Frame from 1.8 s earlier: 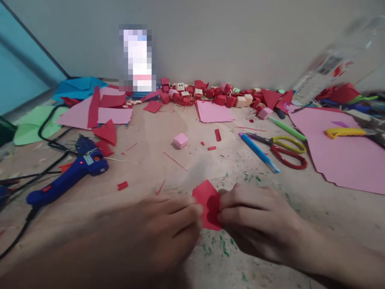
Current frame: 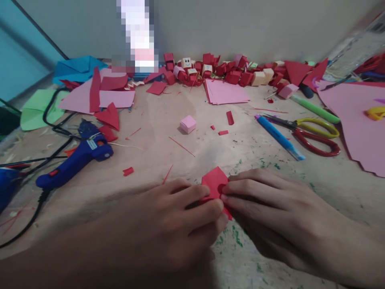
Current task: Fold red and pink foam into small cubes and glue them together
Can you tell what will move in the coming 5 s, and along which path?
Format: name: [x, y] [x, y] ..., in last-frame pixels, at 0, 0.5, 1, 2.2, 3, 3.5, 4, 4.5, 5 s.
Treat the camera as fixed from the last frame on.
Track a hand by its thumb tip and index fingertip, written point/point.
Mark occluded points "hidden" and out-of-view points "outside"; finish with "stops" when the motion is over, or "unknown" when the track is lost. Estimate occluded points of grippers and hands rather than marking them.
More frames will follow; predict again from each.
red folded paper square: [215, 191] [216, 190] [217, 189] [219, 182] [216, 184] [214, 184] [216, 185] stops
left hand: [213, 232]/[213, 231] [213, 233]/[226, 229] [212, 237]/[220, 234] [215, 237]/[220, 217] [211, 231]/[216, 213] [211, 227]/[217, 214] [213, 226]/[219, 210] [212, 223]/[217, 212] [214, 224]/[219, 210]
right hand: [242, 212]/[222, 211] [236, 210]/[223, 211] [259, 224]/[238, 236] [246, 175]/[233, 180] [237, 198]/[218, 184] [230, 200]/[214, 187] [232, 199]/[217, 192] [231, 194]/[216, 179] [229, 193]/[215, 173]

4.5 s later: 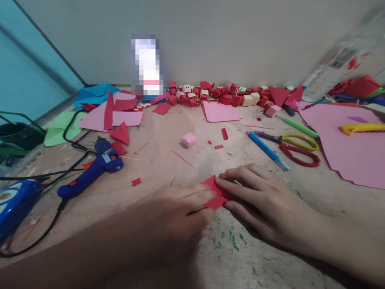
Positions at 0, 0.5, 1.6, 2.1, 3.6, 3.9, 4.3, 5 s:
red folded paper square: [215, 193] [216, 192] [226, 201] [225, 208] [226, 212] [232, 202] stops
left hand: [211, 226]/[216, 218] [213, 227]/[218, 216] [211, 234]/[226, 226] [215, 207]/[222, 201] [214, 207]/[222, 206] [224, 201]/[227, 200] [226, 200]/[219, 195] [226, 206]/[226, 198]
right hand: [227, 201]/[214, 188] [225, 201]/[213, 183] [235, 194]/[234, 206] [233, 207]/[227, 199] [233, 212]/[239, 211] [235, 201]/[246, 198] [236, 204]/[233, 199] [241, 199]/[231, 202]

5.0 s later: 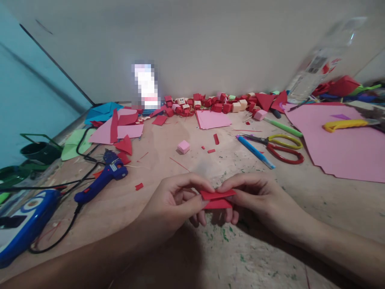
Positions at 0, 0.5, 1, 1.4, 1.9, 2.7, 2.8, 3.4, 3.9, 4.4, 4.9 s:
red folded paper square: [217, 199] [209, 191] [213, 197] [212, 205] [213, 214] [212, 203] [212, 203] [214, 204] [214, 209] [217, 206] [214, 219]
left hand: [212, 200]/[214, 195] [211, 194]/[208, 184] [210, 191]/[213, 201] [208, 196]/[212, 210] [212, 206]/[215, 216] [211, 197]/[212, 208] [209, 196]/[210, 210] [212, 203]/[217, 214] [214, 208]/[212, 222] [214, 207]/[213, 224] [222, 227]/[200, 235]
right hand: [221, 193]/[216, 197] [219, 197]/[206, 185] [211, 195]/[211, 205] [208, 203]/[212, 217] [210, 213]/[222, 231] [209, 204]/[219, 226] [209, 203]/[214, 223] [209, 215]/[222, 230] [205, 221]/[228, 237] [210, 217]/[232, 237] [214, 224]/[246, 244]

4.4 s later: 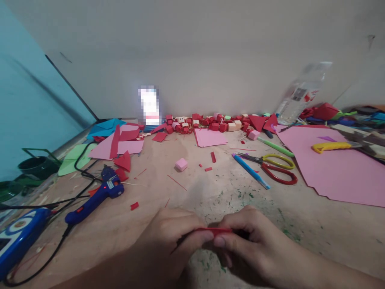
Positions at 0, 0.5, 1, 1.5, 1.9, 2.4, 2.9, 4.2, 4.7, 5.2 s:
red folded paper square: [214, 230] [210, 245] [209, 255] [210, 234] [212, 224] [210, 215] [211, 216] [208, 231] [210, 235] [208, 220]
left hand: [210, 232]/[210, 251] [218, 255]/[196, 265] [213, 243]/[197, 262] [213, 238]/[218, 235] [211, 236]/[215, 228] [207, 217]/[210, 237] [207, 216]/[210, 220] [201, 225]/[205, 235] [195, 230]/[207, 246] [210, 222]/[207, 222]
right hand: [206, 242]/[229, 267] [210, 251]/[244, 275] [208, 255]/[244, 279] [206, 237]/[232, 261] [210, 242]/[218, 248] [216, 214]/[219, 235] [207, 221]/[210, 228] [211, 223]/[209, 222] [203, 231]/[206, 241] [208, 217]/[208, 227]

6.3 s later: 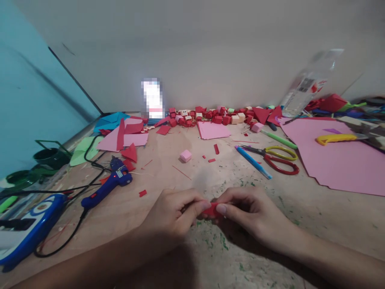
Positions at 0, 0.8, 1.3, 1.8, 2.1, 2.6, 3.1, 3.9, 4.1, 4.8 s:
red folded paper square: [212, 210] [214, 228] [213, 214] [216, 212] [212, 215] [218, 215] [216, 207] [220, 205] [220, 205] [218, 217]
left hand: [206, 203]/[208, 218] [211, 220]/[211, 235] [208, 206]/[210, 224] [209, 208]/[203, 230] [214, 221]/[207, 238] [212, 217]/[205, 235] [211, 213]/[222, 204] [218, 216]/[220, 206] [210, 203]/[217, 214] [210, 215]/[212, 228]
right hand: [211, 206]/[216, 223] [211, 223]/[221, 245] [213, 210]/[220, 239] [213, 210]/[222, 239] [210, 212]/[221, 240] [210, 219]/[225, 244] [216, 204]/[222, 228] [218, 216]/[224, 219] [218, 210]/[221, 219] [214, 226]/[221, 233]

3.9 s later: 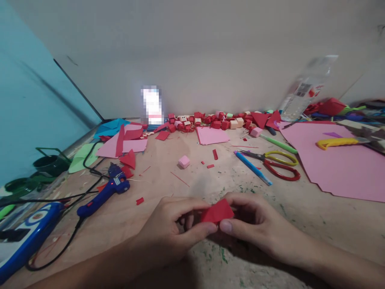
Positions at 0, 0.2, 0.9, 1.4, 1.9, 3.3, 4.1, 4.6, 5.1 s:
red folded paper square: [217, 214] [217, 215] [215, 227] [215, 223] [215, 223] [218, 217] [222, 218] stops
left hand: [215, 226]/[218, 215] [207, 213]/[215, 224] [208, 225]/[210, 239] [208, 224]/[206, 236] [210, 222]/[209, 235] [210, 223]/[207, 239] [210, 223]/[201, 241] stops
right hand: [213, 227]/[221, 230] [214, 221]/[218, 229] [210, 238]/[219, 244] [211, 217]/[222, 237] [209, 224]/[223, 245] [211, 217]/[221, 239] [213, 213]/[227, 237] [211, 219]/[231, 236] [214, 217]/[233, 236]

